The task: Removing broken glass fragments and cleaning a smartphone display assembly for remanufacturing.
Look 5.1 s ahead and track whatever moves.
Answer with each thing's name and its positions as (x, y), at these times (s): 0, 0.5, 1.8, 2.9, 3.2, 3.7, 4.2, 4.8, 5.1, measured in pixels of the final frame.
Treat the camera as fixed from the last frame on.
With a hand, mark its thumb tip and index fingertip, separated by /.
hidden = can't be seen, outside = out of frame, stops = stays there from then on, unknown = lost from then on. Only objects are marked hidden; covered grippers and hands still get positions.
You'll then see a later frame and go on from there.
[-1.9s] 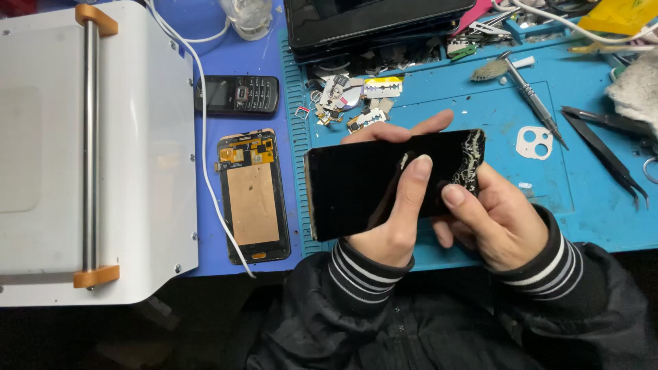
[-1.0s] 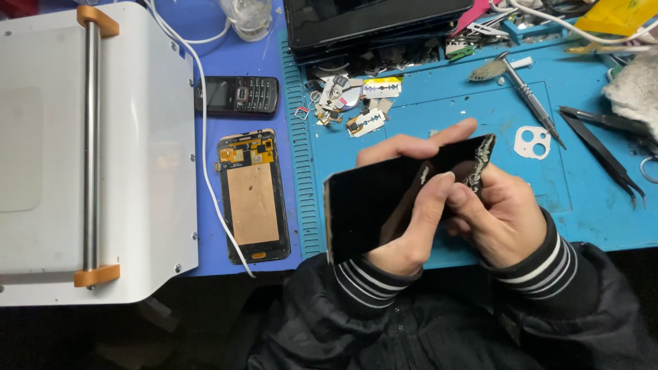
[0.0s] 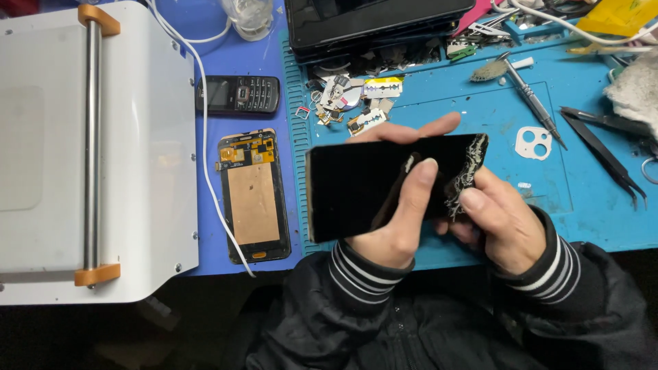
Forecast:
black smartphone display panel with glue residue: (396, 186) (397, 187) (389, 174) (383, 171) (386, 167) (389, 165) (359, 159) stops
left hand: (429, 170)/(409, 137) (432, 172)/(413, 138) (413, 162)/(396, 128) (409, 158)/(397, 124) (406, 153)/(397, 122) (410, 151)/(397, 120) (370, 140)/(358, 109) (379, 144)/(364, 114) (381, 147)/(359, 115)
right hand: (469, 191)/(441, 194) (448, 194)/(437, 190) (447, 204)/(435, 199) (436, 210)/(445, 235) (458, 212)/(447, 230) (452, 211)/(444, 219) (521, 140)/(508, 176) (482, 170)/(482, 167) (467, 186)/(484, 182)

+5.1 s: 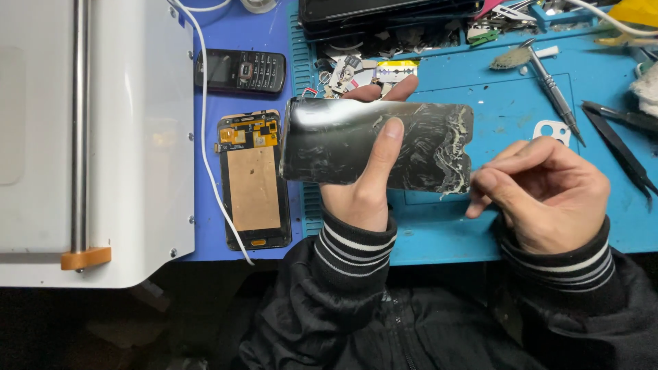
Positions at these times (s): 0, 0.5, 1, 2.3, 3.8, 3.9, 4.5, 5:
black smartphone display panel with glue residue: (376, 145) (379, 146) (389, 157) (395, 159) (398, 152) (398, 151) (402, 154) (392, 146)
left hand: (400, 132)/(378, 95) (405, 134)/(384, 96) (424, 146)/(407, 97) (426, 147)/(412, 102) (424, 143)/(405, 93) (421, 141)/(404, 94) (429, 142)/(415, 92) (416, 133)/(396, 88)
right hand: (484, 178)/(502, 175) (495, 170)/(493, 163) (492, 176)/(475, 194) (450, 203)/(447, 204) (463, 212)/(454, 210) (463, 214)/(452, 208) (459, 202)/(454, 201) (464, 206)/(449, 203)

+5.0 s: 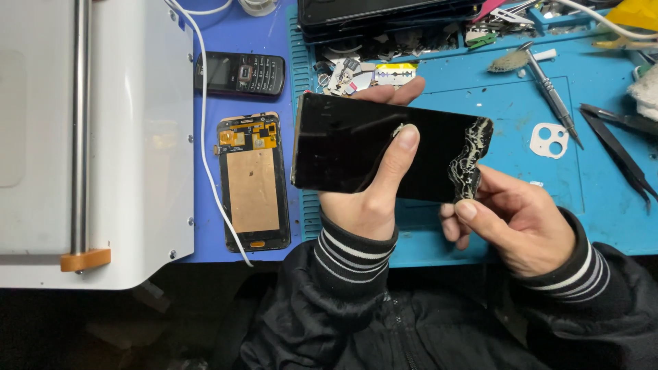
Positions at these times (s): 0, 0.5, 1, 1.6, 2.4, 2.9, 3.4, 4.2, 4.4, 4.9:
left hand: (412, 138)/(392, 94) (422, 146)/(406, 98) (412, 138)/(392, 95) (415, 140)/(395, 95) (414, 139)/(394, 95) (418, 146)/(398, 99) (410, 142)/(390, 98) (418, 145)/(401, 101) (421, 147)/(404, 104) (407, 141)/(387, 95)
right hand: (462, 209)/(447, 206) (458, 200)/(460, 202) (475, 198)/(452, 200) (463, 196)/(453, 202) (464, 193)/(449, 202) (453, 203)/(460, 210) (507, 189)/(450, 200) (485, 192)/(452, 191) (458, 199)/(454, 206) (510, 189)/(457, 194)

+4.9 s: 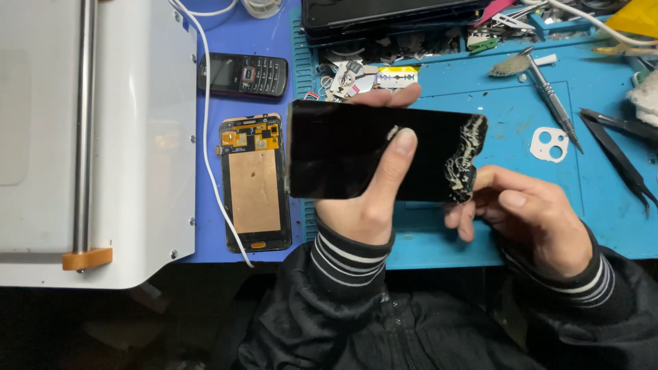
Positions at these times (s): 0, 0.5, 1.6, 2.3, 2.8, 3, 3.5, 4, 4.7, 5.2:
black smartphone display panel with glue residue: (386, 153) (393, 156) (395, 157) (395, 155) (388, 151) (395, 152) (387, 150) (382, 140) stops
left hand: (409, 142)/(389, 97) (420, 148)/(401, 101) (423, 150)/(407, 103) (425, 149)/(409, 100) (414, 145)/(396, 99) (425, 147)/(409, 96) (438, 147)/(444, 119) (427, 141)/(427, 117) (424, 143)/(419, 119) (427, 154)/(428, 129)
right hand: (510, 190)/(457, 196) (465, 194)/(458, 201) (483, 192)/(454, 185) (459, 207)/(463, 190) (481, 190)/(448, 184) (450, 199)/(465, 208) (447, 195)/(449, 228) (424, 200)/(443, 213) (426, 189)/(444, 211) (441, 200)/(462, 221)

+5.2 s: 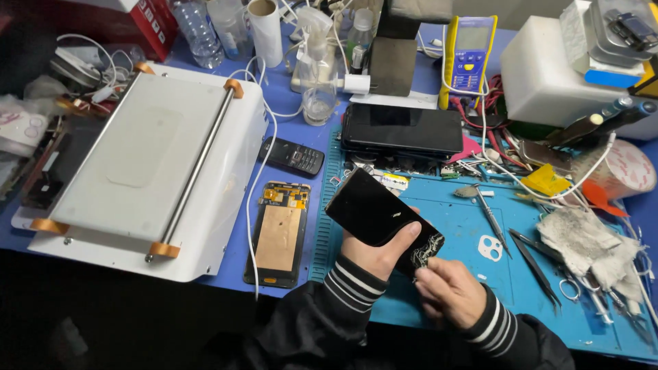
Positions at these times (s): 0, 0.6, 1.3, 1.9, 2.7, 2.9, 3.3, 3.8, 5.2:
black smartphone display panel with glue residue: (383, 220) (398, 207) (404, 209) (405, 212) (400, 198) (397, 197) (401, 201) (399, 204) (388, 198)
left hand: (415, 229)/(416, 214) (419, 239)/(420, 243) (419, 240)/(412, 243) (419, 242)/(415, 243) (417, 234)/(410, 240) (413, 231)/(408, 240) (415, 238)/(412, 237) (413, 239)/(409, 232) (402, 229)/(397, 227)
right hand: (418, 271)/(433, 290) (438, 249)/(429, 269) (439, 258)/(429, 291) (442, 267)/(443, 292) (419, 263)/(438, 289) (428, 260)/(443, 291) (424, 268)/(425, 280) (434, 265)/(439, 286) (440, 248)/(439, 271)

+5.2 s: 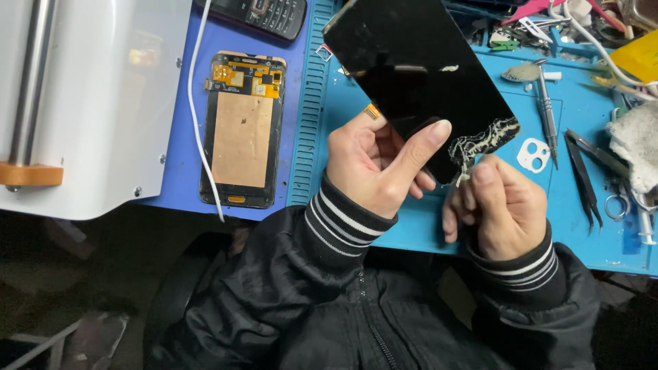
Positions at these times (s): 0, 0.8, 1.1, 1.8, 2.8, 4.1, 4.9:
left hand: (442, 136)/(430, 131) (439, 138)/(433, 133) (432, 130)/(425, 125) (432, 130)/(422, 126) (439, 142)/(431, 132) (447, 153)/(438, 144) (439, 143)/(426, 139)
right hand: (484, 165)/(472, 196) (457, 190)/(450, 194) (469, 189)/(456, 200) (504, 155)/(468, 195) (478, 163)/(488, 142) (452, 186)/(459, 192) (428, 229)/(433, 216)

